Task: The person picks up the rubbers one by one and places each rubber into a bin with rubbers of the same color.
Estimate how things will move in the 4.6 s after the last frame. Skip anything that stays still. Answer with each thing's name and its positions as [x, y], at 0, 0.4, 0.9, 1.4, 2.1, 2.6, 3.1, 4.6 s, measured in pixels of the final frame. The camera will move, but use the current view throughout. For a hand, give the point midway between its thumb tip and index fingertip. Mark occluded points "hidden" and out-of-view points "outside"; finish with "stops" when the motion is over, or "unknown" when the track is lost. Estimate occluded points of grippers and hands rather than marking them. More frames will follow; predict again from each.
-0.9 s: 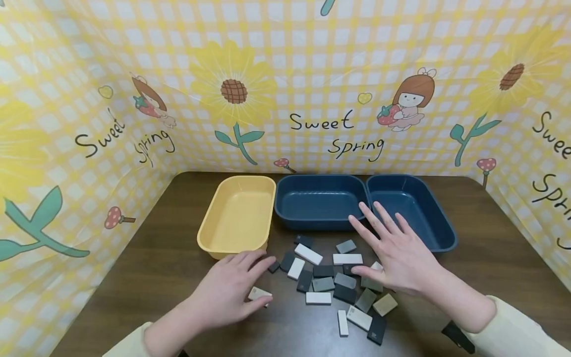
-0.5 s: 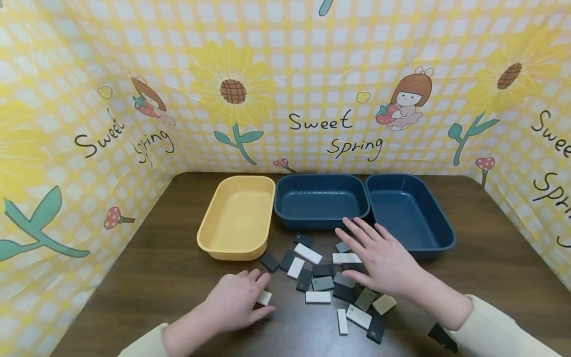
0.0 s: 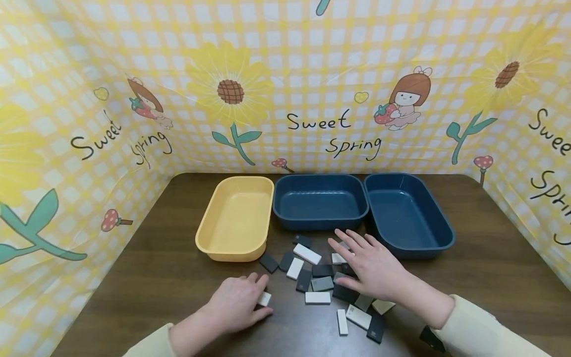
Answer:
white rubber: [263, 298] [260, 298] [247, 286] [234, 242] [231, 197] hidden hidden hidden
left hand: [259, 296] [254, 296] [241, 286] [230, 246] [225, 196] [227, 195] [223, 202] [236, 194]
right hand: [321, 259] [315, 257] [294, 250] [271, 249] [254, 260] [256, 262] [255, 262] [275, 245]

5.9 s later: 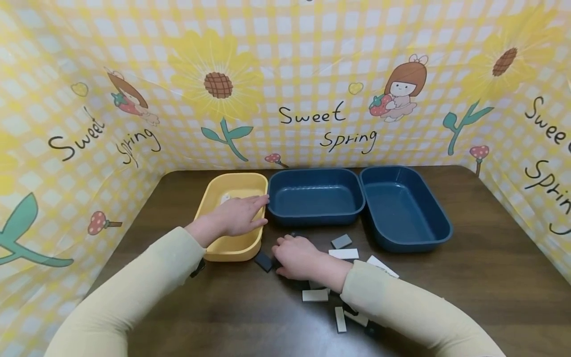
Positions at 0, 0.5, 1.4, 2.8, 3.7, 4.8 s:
black rubber: [277, 262] [275, 264] [296, 215] [289, 211] [286, 213] [286, 213]
right hand: [269, 262] [267, 263] [280, 219] [278, 211] [285, 204] [275, 255]

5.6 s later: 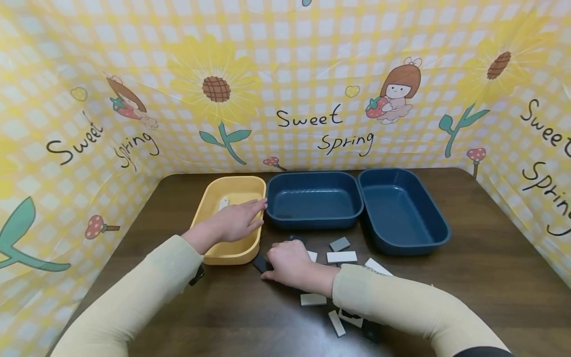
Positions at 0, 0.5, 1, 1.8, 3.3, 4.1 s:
black rubber: [261, 265] [267, 268] [295, 242] [298, 197] [285, 208] [283, 209]
right hand: [260, 270] [268, 268] [293, 244] [297, 200] [281, 207] [282, 204]

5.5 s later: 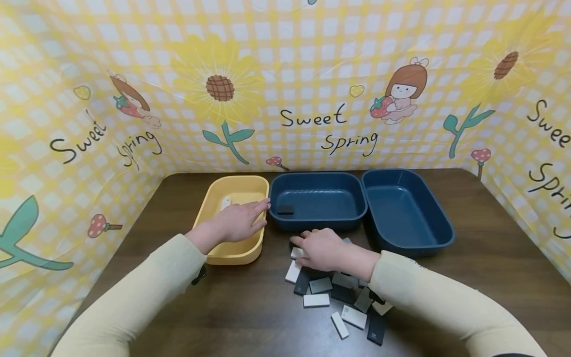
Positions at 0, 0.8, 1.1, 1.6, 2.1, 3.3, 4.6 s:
black rubber: [295, 243] [281, 254] [279, 257] [277, 256] [296, 225] [305, 205] [295, 199]
right hand: [285, 250] [271, 255] [270, 255] [269, 253] [285, 225] [300, 205] [290, 204]

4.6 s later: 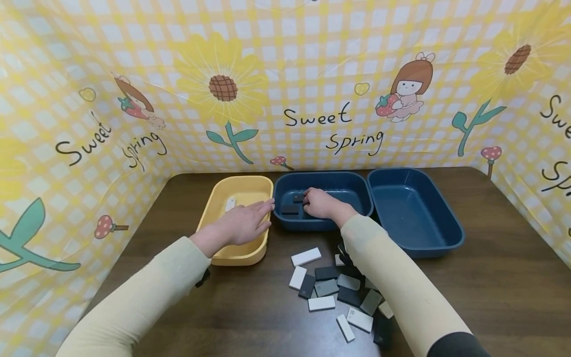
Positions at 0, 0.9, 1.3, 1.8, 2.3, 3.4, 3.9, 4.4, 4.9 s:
long white rubber: [306, 256] [306, 256] [306, 256] [306, 256] [306, 256] [302, 259] [303, 258] [306, 254] [307, 237]
right hand: [294, 204] [284, 202] [285, 198] [293, 196] [298, 213] [296, 257] [297, 257] [300, 252] [301, 236]

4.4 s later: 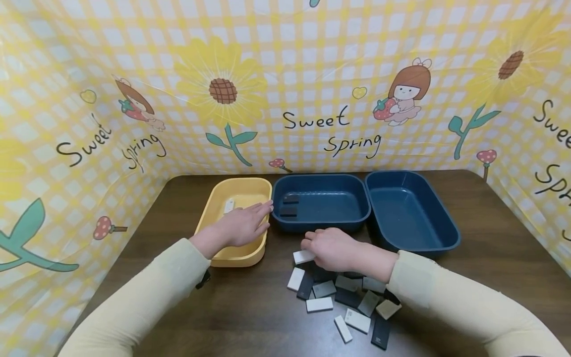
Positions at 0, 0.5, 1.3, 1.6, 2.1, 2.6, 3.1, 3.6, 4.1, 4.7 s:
long white rubber: [304, 256] [306, 239] [269, 218] [242, 225] [235, 228] [236, 223] [237, 218] [238, 213] [243, 215] [249, 204]
left hand: [263, 214] [262, 215] [200, 212] [196, 221] stops
right hand: [299, 253] [300, 238] [264, 220] [239, 227] [233, 231] [228, 233] [232, 231] [230, 229] [233, 239] [232, 226]

